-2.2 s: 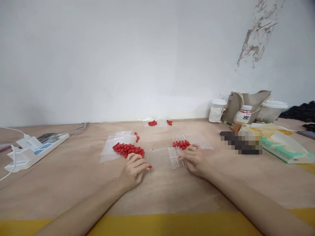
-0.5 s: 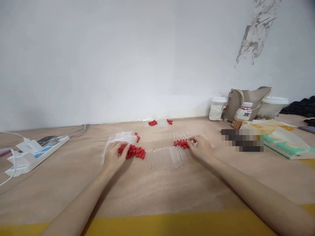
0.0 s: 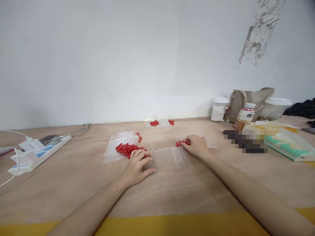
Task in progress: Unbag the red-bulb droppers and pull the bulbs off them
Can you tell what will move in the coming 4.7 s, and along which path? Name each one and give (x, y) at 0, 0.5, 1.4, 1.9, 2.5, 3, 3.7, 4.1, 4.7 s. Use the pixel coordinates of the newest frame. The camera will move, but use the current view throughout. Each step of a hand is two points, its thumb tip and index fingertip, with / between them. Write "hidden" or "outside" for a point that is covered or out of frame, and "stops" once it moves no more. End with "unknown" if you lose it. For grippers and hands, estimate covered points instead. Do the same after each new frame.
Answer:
red rubber bulb: (188, 142) (190, 138) (171, 167) (168, 171) (189, 144) (190, 154) stops
clear glass dropper tube: hidden (183, 136) (160, 166) (160, 170) (152, 152) (168, 153) hidden hidden hidden
left hand: (156, 171)/(155, 162) (155, 170)/(153, 159) (159, 166)/(160, 166) (157, 169)/(159, 169) (146, 160)/(151, 155) (166, 158)/(170, 160) (170, 169)/(169, 155) (165, 173)/(164, 156) (158, 160)/(160, 154)
right hand: (182, 142)/(186, 144) (187, 136)/(188, 141) (170, 169)/(168, 164) (173, 171)/(172, 174) (191, 149)/(187, 147) (189, 153)/(192, 154) (194, 144)/(196, 143) (190, 142)/(192, 144) (192, 138)/(190, 139)

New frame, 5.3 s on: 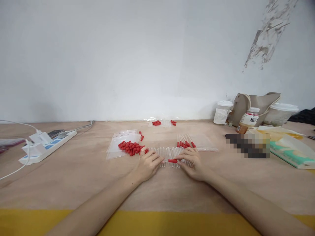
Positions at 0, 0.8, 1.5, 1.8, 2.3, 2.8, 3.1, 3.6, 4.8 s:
red rubber bulb: (173, 161) (187, 148) (191, 153) (191, 153) (191, 154) (191, 154) (191, 154) hidden hidden
clear glass dropper tube: (163, 160) (157, 151) (166, 153) (167, 157) hidden hidden hidden hidden hidden
red rubber bulb: (193, 145) (193, 145) (193, 145) (193, 145) (193, 145) (194, 144) (190, 142) (172, 163) (196, 140)
clear glass dropper tube: (190, 138) (190, 138) (190, 138) (190, 138) (190, 138) (189, 138) (183, 141) (164, 163) (154, 150)
left hand: (163, 161)/(165, 160) (151, 156)/(156, 152) (164, 154)/(167, 157) (172, 163)/(172, 159) (163, 172)/(166, 169) (158, 166)/(162, 165) (157, 164)/(155, 167) (162, 165)/(163, 164) (151, 157)/(156, 152)
right hand: (180, 163)/(174, 160) (190, 152)/(185, 148) (192, 151)/(194, 154) (193, 151)/(194, 153) (197, 146)/(197, 151) (192, 143)/(197, 148) (188, 144)/(188, 144) (176, 163)/(172, 161) (197, 143)/(194, 140)

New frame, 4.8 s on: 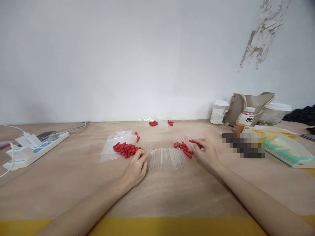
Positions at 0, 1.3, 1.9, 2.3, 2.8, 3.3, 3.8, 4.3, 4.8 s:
red rubber bulb: (193, 141) (193, 152) (193, 153) hidden hidden hidden hidden hidden hidden
clear glass dropper tube: (150, 152) (152, 159) hidden hidden hidden hidden hidden hidden hidden
red rubber bulb: hidden hidden (186, 145) (184, 144) (180, 148) (170, 164) (168, 167) (179, 159) (193, 145)
clear glass dropper tube: hidden hidden hidden (181, 139) (164, 148) (161, 164) (160, 167) (151, 158) (149, 152)
left hand: (146, 159)/(152, 154) (159, 170)/(158, 160) (155, 178)/(157, 155) (157, 171)/(157, 154) (151, 158)/(153, 147) (160, 166)/(163, 165) (159, 166)/(162, 167) (150, 159)/(152, 160) (145, 156)/(152, 151)
right hand: (193, 144)/(190, 141) (194, 149)/(194, 150) (190, 146)/(192, 148) (182, 144)/(187, 147) (179, 150)/(179, 150) (171, 166)/(170, 163) (172, 167)/(171, 170) (180, 161)/(178, 161) (196, 146)/(197, 145)

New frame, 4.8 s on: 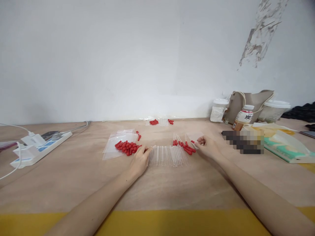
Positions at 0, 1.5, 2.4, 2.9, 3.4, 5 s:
red rubber bulb: (187, 144) (185, 142) (171, 163) (168, 166) (188, 141) hidden
clear glass dropper tube: hidden (183, 137) (161, 163) (160, 166) (151, 151) hidden
left hand: (147, 154)/(153, 149) (153, 166)/(154, 149) (160, 165)/(162, 165) (158, 166)/(160, 167) (148, 156)/(153, 152) (152, 169)/(146, 158)
right hand: (196, 143)/(197, 142) (186, 142)/(189, 144) (170, 164)/(167, 161) (171, 165)/(170, 167) (191, 145)/(187, 141) (182, 141)/(187, 142)

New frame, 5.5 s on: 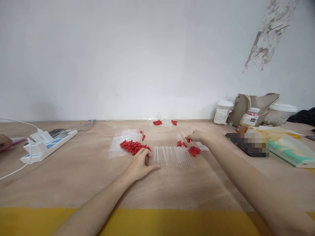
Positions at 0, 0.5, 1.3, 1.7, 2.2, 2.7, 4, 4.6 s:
red rubber bulb: (184, 149) (177, 155) (172, 167) (184, 158) (190, 141) (192, 144) hidden hidden
clear glass dropper tube: (178, 145) (166, 154) (164, 167) (157, 158) (150, 147) (153, 155) hidden hidden
red-bulb glass dropper: (184, 142) (184, 142) (184, 142) (184, 142) (184, 142) (184, 142) hidden (168, 161)
left hand: (157, 165)/(150, 159) (160, 161)/(160, 151) (159, 167)/(163, 168) (153, 160)/(156, 161) (146, 151)/(150, 147) (154, 157)/(156, 156) (151, 156)/(154, 154) (160, 164)/(161, 155)

